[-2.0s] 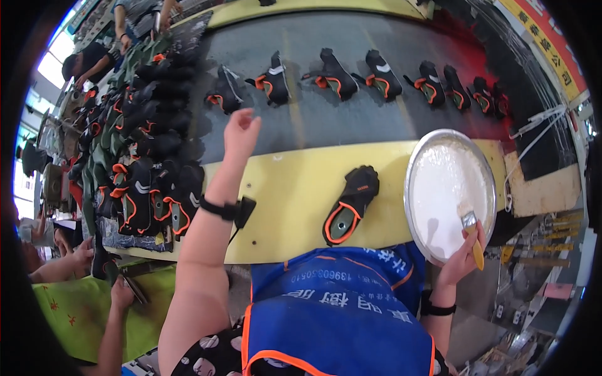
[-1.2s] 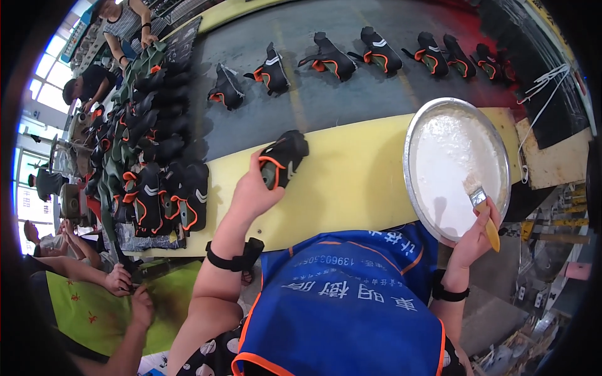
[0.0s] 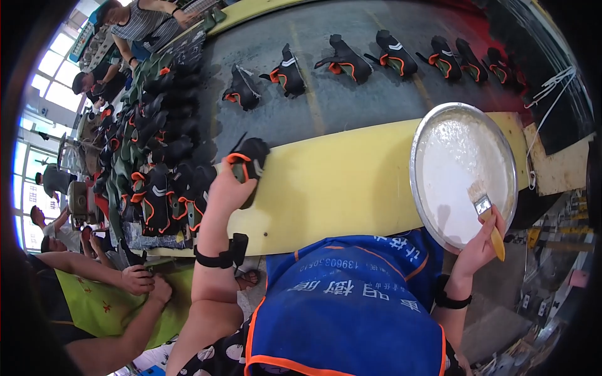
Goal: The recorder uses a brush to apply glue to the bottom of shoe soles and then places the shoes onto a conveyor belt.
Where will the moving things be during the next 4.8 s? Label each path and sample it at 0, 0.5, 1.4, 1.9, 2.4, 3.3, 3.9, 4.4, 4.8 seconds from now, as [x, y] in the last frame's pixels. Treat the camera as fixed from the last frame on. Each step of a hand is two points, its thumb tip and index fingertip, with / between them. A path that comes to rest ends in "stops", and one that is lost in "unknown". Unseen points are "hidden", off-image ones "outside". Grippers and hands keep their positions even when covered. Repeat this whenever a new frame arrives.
yellow-handled glue brush: [486, 216] [496, 218] [500, 200] [469, 246] [482, 229] [477, 224] [481, 226] [478, 235] [442, 248]
black shoe with orange trim and white stripes: [246, 167] [353, 193] [353, 184] [401, 212] [395, 218] [395, 207] [392, 210] [387, 204] [383, 200]
left hand: [251, 181]/[224, 155] [344, 206]/[334, 174] [341, 211]/[351, 179] [400, 234]/[408, 196] [387, 237]/[402, 198] [384, 240]/[394, 183] [377, 243]/[389, 186] [373, 238]/[381, 182] [368, 235]/[376, 178]
right hand: [493, 220]/[493, 208] [504, 221]/[504, 209] [499, 199]/[502, 198] [468, 247]/[470, 238] [474, 224]/[481, 216] [476, 215]/[477, 225] [472, 216]/[475, 230] [473, 226]/[474, 237] [434, 239]/[438, 249]

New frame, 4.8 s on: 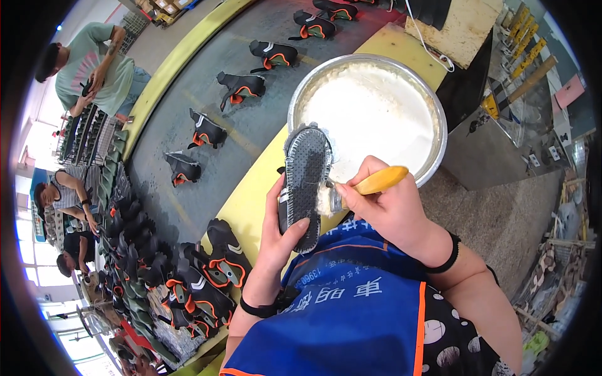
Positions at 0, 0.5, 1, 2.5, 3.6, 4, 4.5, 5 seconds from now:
yellow-handled glue brush: [360, 188] [387, 121] [421, 138] [415, 134] [417, 135] [416, 136] [413, 137] [407, 118]
black shoe with orange trim and white stripes: [305, 188] [313, 202] [187, 199] [178, 175] stops
black shoe with orange trim: hidden hidden hidden hidden [163, 254] [145, 211] [279, 240] [286, 222]
left hand: [306, 222]/[286, 177] [301, 236]/[297, 189] [173, 208]/[199, 190] [184, 196]/[182, 200] [156, 267]/[155, 267] [141, 229]/[153, 239] [268, 235]/[245, 211] [291, 246]/[270, 216]
right hand: [344, 187]/[359, 191] [370, 116]/[379, 120] [421, 132]/[421, 137] [417, 127]/[420, 133] [417, 127]/[420, 132] [417, 127]/[419, 134] [416, 126]/[417, 136] [406, 112]/[409, 112]

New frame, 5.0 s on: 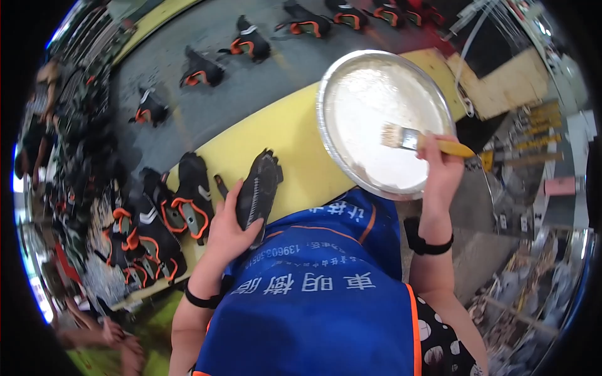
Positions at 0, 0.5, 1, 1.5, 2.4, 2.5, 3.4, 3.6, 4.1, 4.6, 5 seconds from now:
yellow-handled glue brush: [425, 143] [429, 134] [413, 182] [422, 164] [408, 189] [409, 186] [453, 135] [454, 144] [441, 157] stops
black shoe with orange trim: [258, 196] [330, 177] [410, 172] [403, 185] [397, 154] [397, 155] [327, 171] [246, 172] [240, 202] [127, 98] [128, 111]
left hand: [255, 222]/[242, 182] [275, 212]/[282, 162] [331, 193]/[337, 157] [320, 202]/[332, 165] [324, 195]/[309, 132] [322, 195]/[311, 132] [311, 185]/[308, 139] [279, 184]/[262, 143] [275, 222]/[249, 193] [161, 93]/[184, 94] [143, 95]/[146, 101]
right hand: [427, 137]/[429, 138] [416, 132]/[424, 131] [407, 189]/[416, 180] [408, 170]/[422, 161] [401, 179]/[410, 188] [404, 172]/[413, 182] [448, 138]/[450, 134] [461, 143]/[455, 141] [452, 148]/[441, 148] stops

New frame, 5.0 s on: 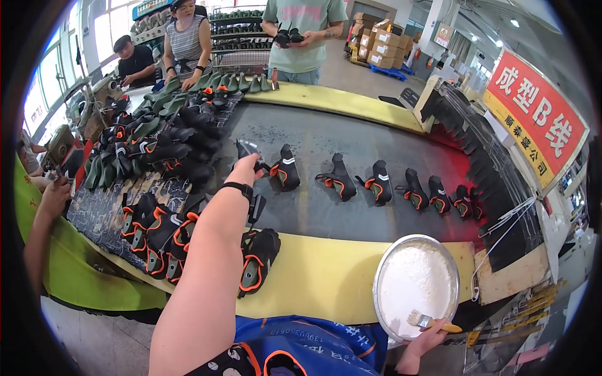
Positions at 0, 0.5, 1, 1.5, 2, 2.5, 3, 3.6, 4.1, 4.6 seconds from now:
black shoe with orange trim: [249, 157] [249, 164] [279, 173] stops
black shoe with orange trim and white stripes: [258, 260] [258, 260] [258, 260] [263, 256] [273, 257] [285, 272] [286, 273] [317, 296] [310, 294] [306, 291]
left hand: [259, 153]/[256, 159] [252, 173]/[243, 177] [303, 228]/[298, 207] [267, 263]/[256, 224] [279, 277]/[290, 244] [290, 293]/[278, 254] [289, 296]/[280, 263] [307, 315]/[314, 278] [303, 308]/[299, 262] [294, 305]/[281, 279]

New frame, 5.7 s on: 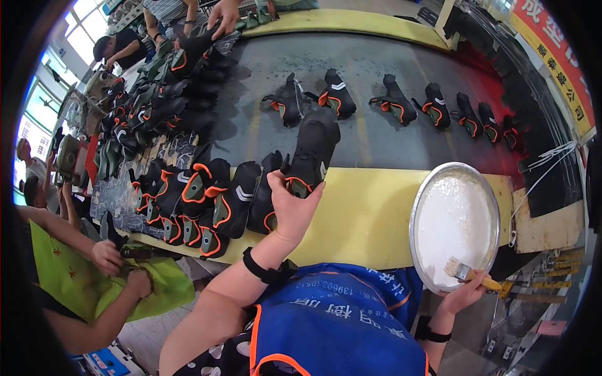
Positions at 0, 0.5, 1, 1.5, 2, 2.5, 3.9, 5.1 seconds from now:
yellow-handled glue brush: [472, 275] [472, 275] [475, 273] [473, 276] [470, 278] [472, 280] [453, 284] [467, 256]
black shoe with orange trim and white stripes: [312, 155] [333, 188] [338, 192] [338, 193] [344, 207] [332, 209] [402, 253] [396, 246]
left hand: [322, 184]/[287, 175] [338, 211]/[309, 175] [344, 212]/[334, 176] [341, 213]/[343, 180] [342, 227]/[350, 198] [323, 214]/[304, 184] [396, 256]/[401, 234] [381, 262]/[393, 220]
right hand: [484, 273]/[478, 271] [484, 274]/[479, 270] [486, 272]/[483, 267] [483, 273]/[479, 270] [481, 277]/[475, 275] [483, 278]/[475, 275] [449, 282]/[460, 276] [465, 247]/[464, 256]

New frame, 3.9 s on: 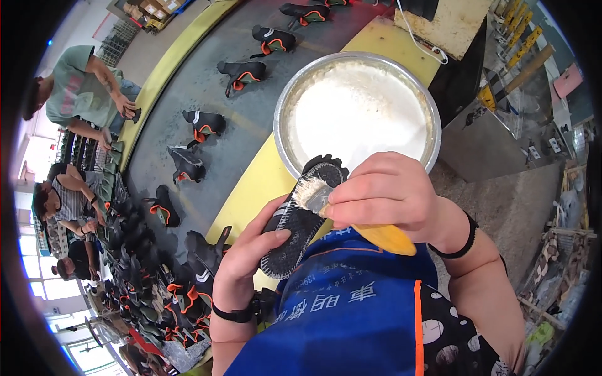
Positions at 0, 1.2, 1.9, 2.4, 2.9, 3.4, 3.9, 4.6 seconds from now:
yellow-handled glue brush: [350, 214] [350, 163] [353, 149] [384, 143] [403, 154] [395, 156] stops
black shoe with orange trim and white stripes: [301, 218] [288, 221] [289, 228] [264, 230] [157, 174] [157, 188] [180, 177] [173, 181]
left hand: [284, 236]/[292, 201] [280, 250]/[273, 199] [278, 254]/[275, 205] [246, 247]/[257, 212] [171, 172]/[154, 175] [169, 184]/[150, 189] [184, 176]/[170, 184] [190, 181]/[168, 187]
right hand: [348, 214]/[344, 204] [333, 161]/[347, 167] [329, 147]/[339, 147] [374, 145]/[371, 139] [401, 151]/[399, 150] [394, 155]/[393, 154] stops

